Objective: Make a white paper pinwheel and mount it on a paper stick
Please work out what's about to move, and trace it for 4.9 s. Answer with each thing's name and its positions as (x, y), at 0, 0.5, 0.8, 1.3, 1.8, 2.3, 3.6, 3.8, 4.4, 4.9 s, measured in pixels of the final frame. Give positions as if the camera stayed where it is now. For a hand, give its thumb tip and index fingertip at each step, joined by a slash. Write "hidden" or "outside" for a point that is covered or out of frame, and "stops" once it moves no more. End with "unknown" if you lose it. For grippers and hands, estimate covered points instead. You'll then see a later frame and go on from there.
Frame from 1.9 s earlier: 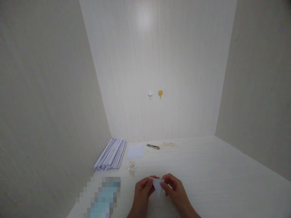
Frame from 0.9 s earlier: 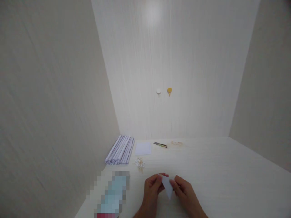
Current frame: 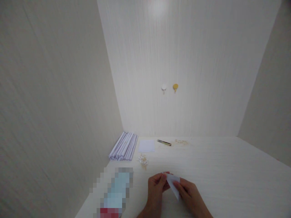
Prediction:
creased white paper square: (174, 184) (172, 180) (172, 179) (169, 178) (175, 183) (179, 184) (176, 181) (175, 179) (173, 184) (169, 176)
left hand: (167, 173)/(170, 174) (165, 172)/(168, 173) (164, 171)/(167, 173) (171, 178)/(170, 185) (180, 185)/(183, 193) unknown
right hand: (172, 181)/(176, 195) (169, 186)/(175, 198) (170, 187)/(178, 202) (169, 188)/(181, 202) (177, 179)/(182, 197) (179, 176)/(183, 187) (179, 176)/(185, 186) (179, 174)/(183, 186) (177, 175)/(185, 191) (164, 142)/(164, 141)

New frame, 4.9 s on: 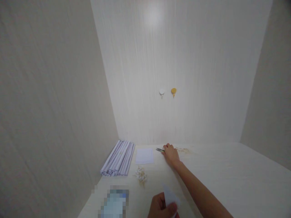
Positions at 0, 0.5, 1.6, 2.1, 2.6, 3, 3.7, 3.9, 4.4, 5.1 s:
creased white paper square: (171, 199) hidden (162, 195) (162, 198) stops
small metal thread snips: (163, 151) (163, 151) (182, 207) (179, 216) (179, 217) (179, 217) (179, 217) (179, 217) (179, 217) (179, 212)
right hand: (164, 151)/(163, 150) (166, 152)/(163, 154) (182, 197)/(173, 201) (177, 202)/(170, 212) (177, 203)/(172, 214) (177, 202)/(172, 215) (175, 203)/(172, 216) (176, 203)/(172, 217) (176, 204)/(172, 217) (179, 201)/(170, 212)

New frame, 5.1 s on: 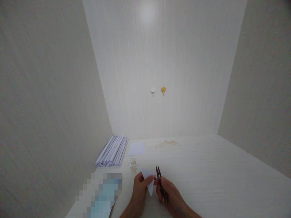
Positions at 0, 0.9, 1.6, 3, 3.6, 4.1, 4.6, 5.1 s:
creased white paper square: (149, 178) (160, 181) (156, 185) (164, 179) (158, 174) (158, 176) (157, 168) (154, 166)
small metal thread snips: (161, 183) (168, 179) (167, 177) (174, 174) (170, 176) (175, 173) (177, 174) (173, 176)
left hand: (154, 176)/(153, 177) (159, 181)/(159, 181) (153, 172)/(153, 178) (160, 179)/(159, 186) (158, 182)/(158, 188) (150, 171)/(151, 172) (158, 178)/(157, 176) (156, 175)/(154, 179)
right hand: (162, 177)/(155, 186) (161, 175)/(163, 185) (158, 186)/(160, 179) (165, 173)/(166, 179) (159, 181)/(164, 177) (164, 174)/(165, 171) (165, 172)/(167, 173) (162, 175)/(163, 178)

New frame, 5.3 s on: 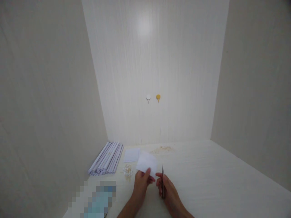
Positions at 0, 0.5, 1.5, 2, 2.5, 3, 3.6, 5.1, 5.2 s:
creased white paper square: (147, 164) (148, 154) (150, 158) (150, 158) (150, 158) (150, 158) (150, 158) (152, 161) (153, 161)
left hand: (151, 168)/(150, 174) (151, 162)/(149, 166) (154, 165)/(152, 168) (155, 165)/(152, 167) (155, 165)/(152, 167) (155, 166)/(152, 167) (155, 166)/(152, 168) (155, 166)/(154, 167) (155, 166)/(154, 167)
right hand: (163, 175)/(156, 175) (160, 174)/(155, 177) (157, 177)/(153, 181) stops

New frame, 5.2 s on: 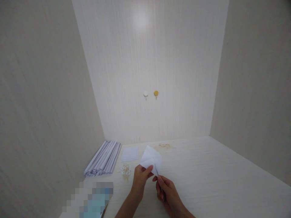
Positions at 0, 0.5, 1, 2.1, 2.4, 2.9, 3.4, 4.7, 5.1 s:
creased white paper square: (151, 159) (152, 158) (152, 159) (152, 159) (153, 162) (152, 162) (152, 162) (148, 154) (150, 155)
left hand: (154, 165)/(153, 166) (153, 165)/(154, 166) (155, 166)/(154, 167) (155, 167)/(150, 161) (148, 161)/(146, 163) (148, 161)/(148, 162) (149, 161)/(148, 163) (151, 162)/(147, 168) (152, 163)/(149, 168)

